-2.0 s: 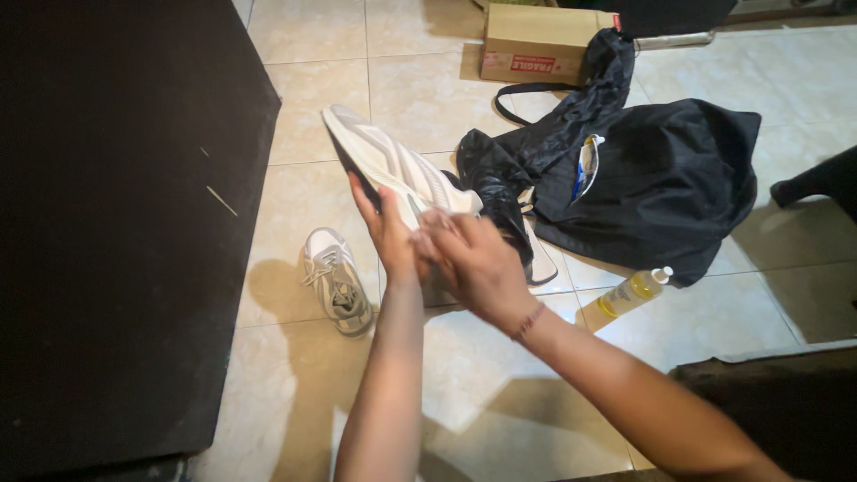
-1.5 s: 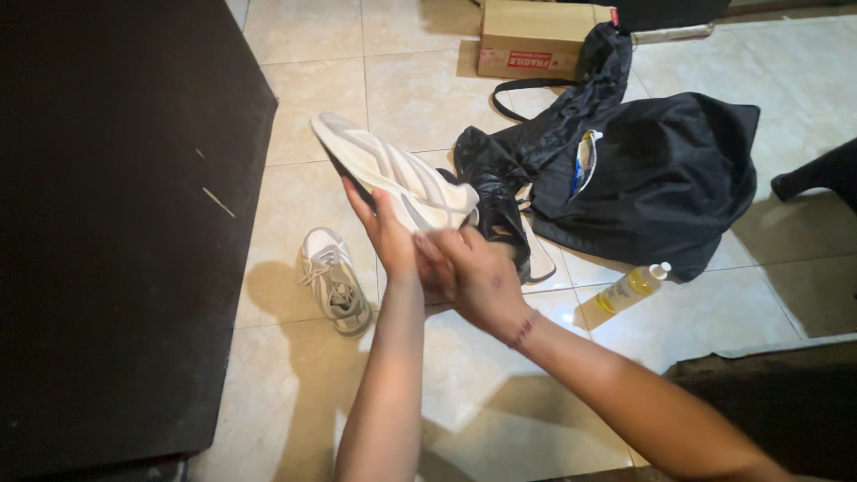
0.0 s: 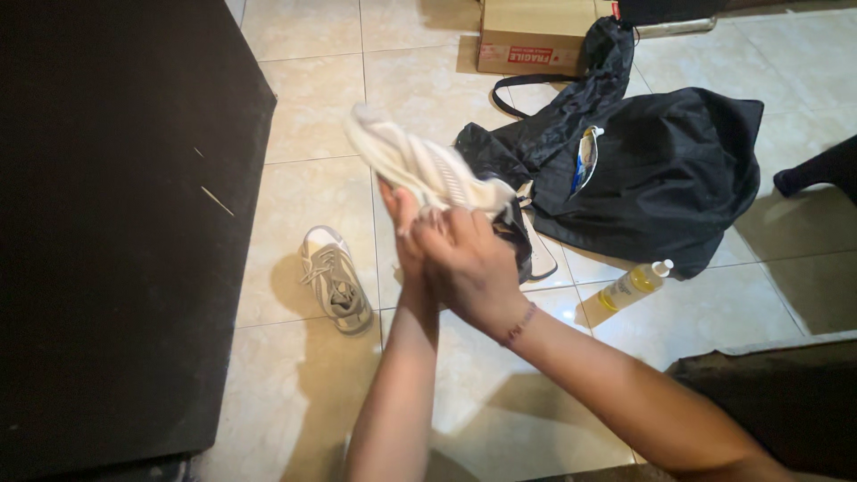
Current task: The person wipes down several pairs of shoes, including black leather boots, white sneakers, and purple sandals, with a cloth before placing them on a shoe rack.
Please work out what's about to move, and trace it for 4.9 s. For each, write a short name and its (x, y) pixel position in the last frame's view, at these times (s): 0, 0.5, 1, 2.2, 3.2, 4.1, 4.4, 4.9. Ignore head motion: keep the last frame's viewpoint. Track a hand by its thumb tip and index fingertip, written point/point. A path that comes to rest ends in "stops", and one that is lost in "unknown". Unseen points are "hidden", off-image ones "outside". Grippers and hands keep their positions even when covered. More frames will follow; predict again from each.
white and grey sneaker: (422, 167) (492, 241) (499, 239) (434, 210) (439, 212) (434, 211) (445, 213) (396, 193)
red checkered cloth: (428, 224) (461, 114) (486, 132) (479, 187) (504, 175) (489, 164) (500, 144) (442, 213)
left hand: (400, 195)/(388, 169) (478, 205)/(460, 170) (481, 213)/(448, 171) (415, 191)/(453, 181) (421, 200)/(449, 198) (414, 187)/(446, 180) (416, 195)/(452, 189) (391, 191)/(425, 176)
right hand: (432, 249)/(424, 229) (465, 124)/(464, 106) (485, 136)/(488, 126) (488, 194)/(493, 171) (507, 175)/(512, 156) (494, 186)/(494, 164) (502, 177)/(501, 158) (453, 249)/(449, 226)

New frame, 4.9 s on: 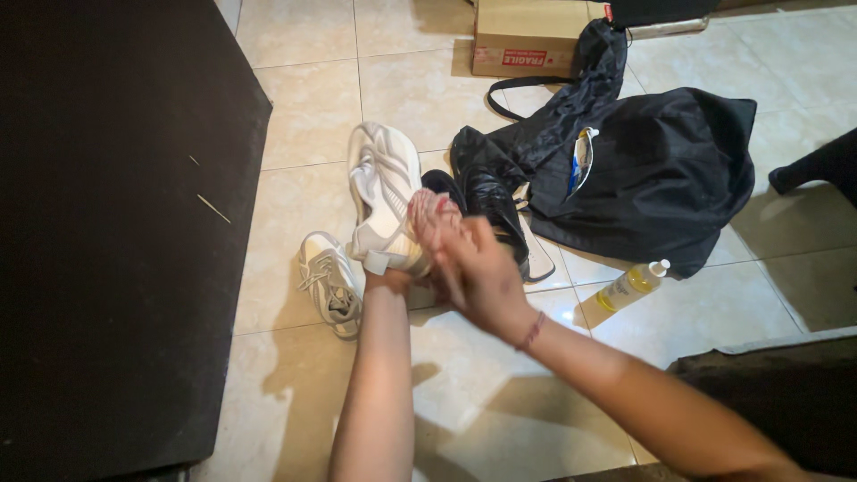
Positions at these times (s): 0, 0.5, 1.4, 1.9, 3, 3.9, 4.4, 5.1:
white and grey sneaker: (387, 198) (394, 201) (418, 199) (425, 198) (477, 233) (486, 233) (426, 201) (382, 250)
red checkered cloth: (433, 218) (443, 201) (462, 185) (477, 176) (524, 144) (542, 201) (478, 248) (440, 253)
left hand: (383, 196)/(416, 180) (374, 206)/(407, 180) (402, 192)/(425, 179) (398, 182)/(437, 175) (490, 231)/(461, 188) (477, 233)/(467, 210) (387, 196)/(411, 188) (367, 244)/(381, 244)
right hand: (444, 255)/(440, 231) (450, 228)/(447, 209) (466, 215)/(464, 208) (475, 210)/(472, 199) (514, 165)/(517, 150) (547, 159)/(535, 162) (475, 210)/(458, 204) (409, 298)/(406, 241)

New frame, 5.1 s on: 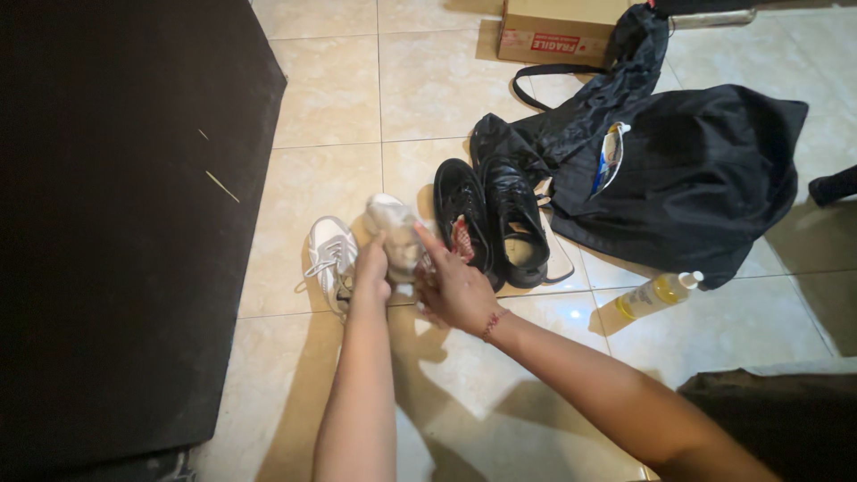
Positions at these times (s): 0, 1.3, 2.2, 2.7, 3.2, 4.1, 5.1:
white and grey sneaker: (398, 238) (376, 205) stops
white and grey sneaker: (333, 262) (332, 261) (429, 151) (464, 144) (464, 151) (487, 124) (408, 154)
red checkered cloth: (458, 244) (486, 281) (465, 218) (476, 163) (487, 146) (460, 225) (457, 182)
left hand: (380, 230)/(395, 230) (354, 276)/(335, 278) (418, 183)/(415, 170) (422, 191)/(408, 174) (423, 188)/(420, 176) (416, 172)/(428, 164) (413, 175)/(416, 161)
right hand: (424, 289)/(423, 229) (466, 251)/(461, 236) (447, 194)/(455, 172) (455, 170)/(468, 144) (473, 154)/(478, 140) (450, 212)/(452, 189) (447, 186)/(449, 169)

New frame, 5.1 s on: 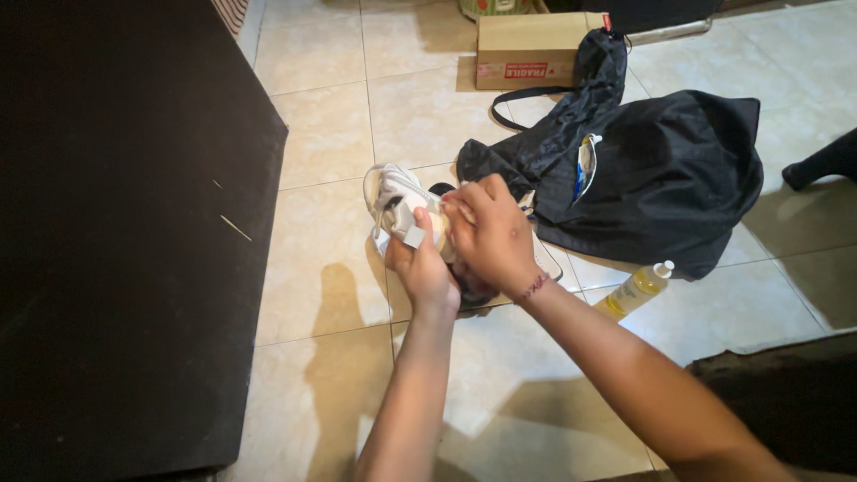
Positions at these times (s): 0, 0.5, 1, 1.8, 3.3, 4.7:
white and grey sneaker: (406, 212) (408, 212) (397, 211) (401, 202) (457, 200) (427, 160)
red checkered cloth: (455, 214) (450, 212) (443, 217) (442, 219) (488, 181) (473, 203)
left hand: (416, 210)/(418, 198) (415, 214)/(411, 200) (418, 216)/(411, 205) (425, 225)/(420, 214) (437, 241)/(435, 216) (419, 206)/(402, 185)
right hand: (446, 219)/(447, 204) (443, 232)/(445, 216) (442, 236)/(442, 217) (441, 227)/(441, 213) (487, 183)/(482, 169) (450, 211)/(472, 185)

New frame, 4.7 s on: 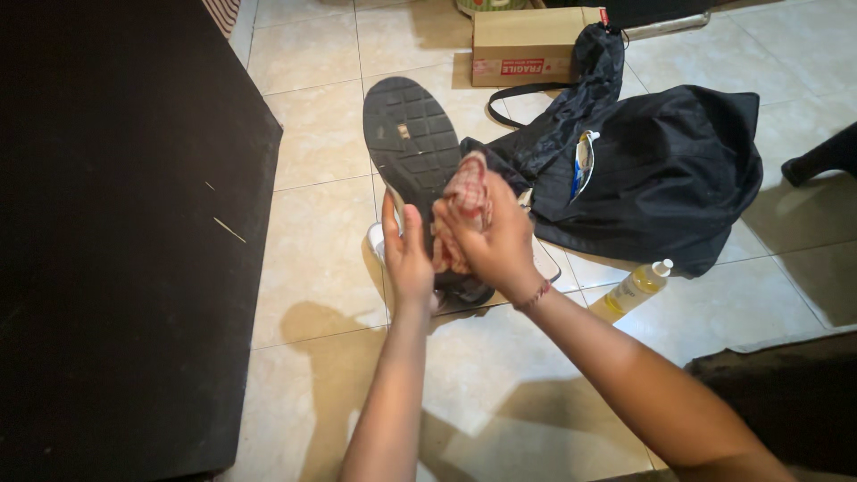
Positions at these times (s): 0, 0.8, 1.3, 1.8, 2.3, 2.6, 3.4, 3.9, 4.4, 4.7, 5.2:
white and grey sneaker: (418, 161) (431, 185) (427, 199) (457, 204) (478, 250) (444, 260) (462, 283) (467, 270) (438, 263) (455, 257) (430, 249)
red checkered cloth: (463, 204) (421, 237) (403, 251) (421, 225) (493, 170) (436, 222) (432, 202) (455, 185) (479, 259) (489, 266) (462, 265)
left hand: (410, 207)/(392, 186) (408, 218)/(437, 209) (395, 220)/(424, 213) (427, 231)/(445, 221) (453, 243)/(455, 220) (412, 221)/(414, 204) (419, 224)/(438, 228) (419, 221)/(462, 214) (360, 231)/(396, 210) (392, 211)/(401, 219) (371, 222)/(403, 215)
right hand: (441, 212)/(462, 186) (428, 234)/(441, 199) (418, 269)/(422, 233) (429, 234)/(438, 208) (489, 173)/(512, 149) (449, 244)/(447, 202) (449, 209)/(448, 173) (461, 187)/(463, 166) (475, 230)/(456, 224) (478, 231)/(469, 217) (467, 231)/(467, 205)

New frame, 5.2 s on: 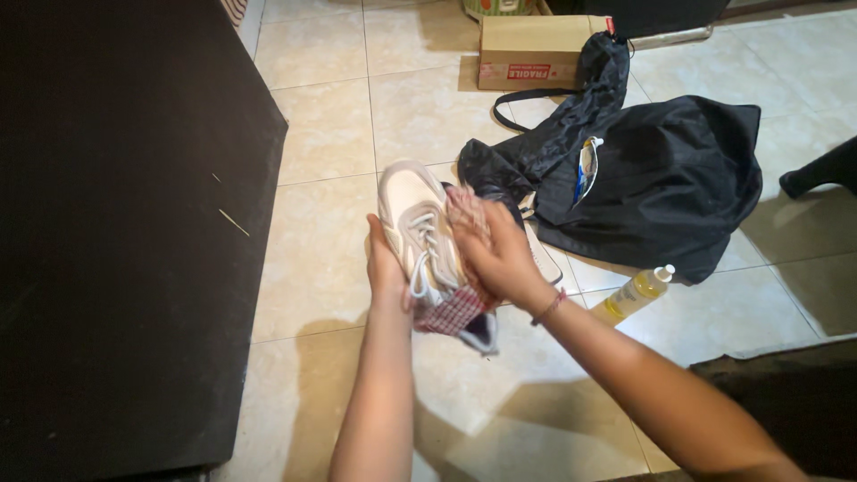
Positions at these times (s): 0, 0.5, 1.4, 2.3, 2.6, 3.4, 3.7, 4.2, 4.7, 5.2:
white and grey sneaker: hidden hidden (399, 256) (407, 235) (404, 242) (334, 126) (361, 127) (406, 263) outside hidden
white and grey sneaker: (428, 248) (413, 243) (384, 287) (374, 273) (368, 253) (325, 194) (332, 192) (356, 304) outside hidden
red checkered cloth: (462, 268) (515, 241) (550, 302) stops
left hand: (368, 219)/(401, 212) (356, 220)/(392, 205) (373, 279)/(338, 269) (399, 315)/(395, 308) (386, 288)/(390, 280) (369, 240)/(376, 238) (380, 240)/(387, 240) (405, 322)/(412, 319) outside unknown
right hand: (467, 231)/(467, 204) (548, 236)/(567, 208) (418, 306)/(414, 291) (407, 280)/(412, 270) (400, 287)/(403, 286) (393, 242)/(393, 237) (414, 246)/(416, 244) (453, 311)/(436, 286) (448, 441)/(411, 408) outside

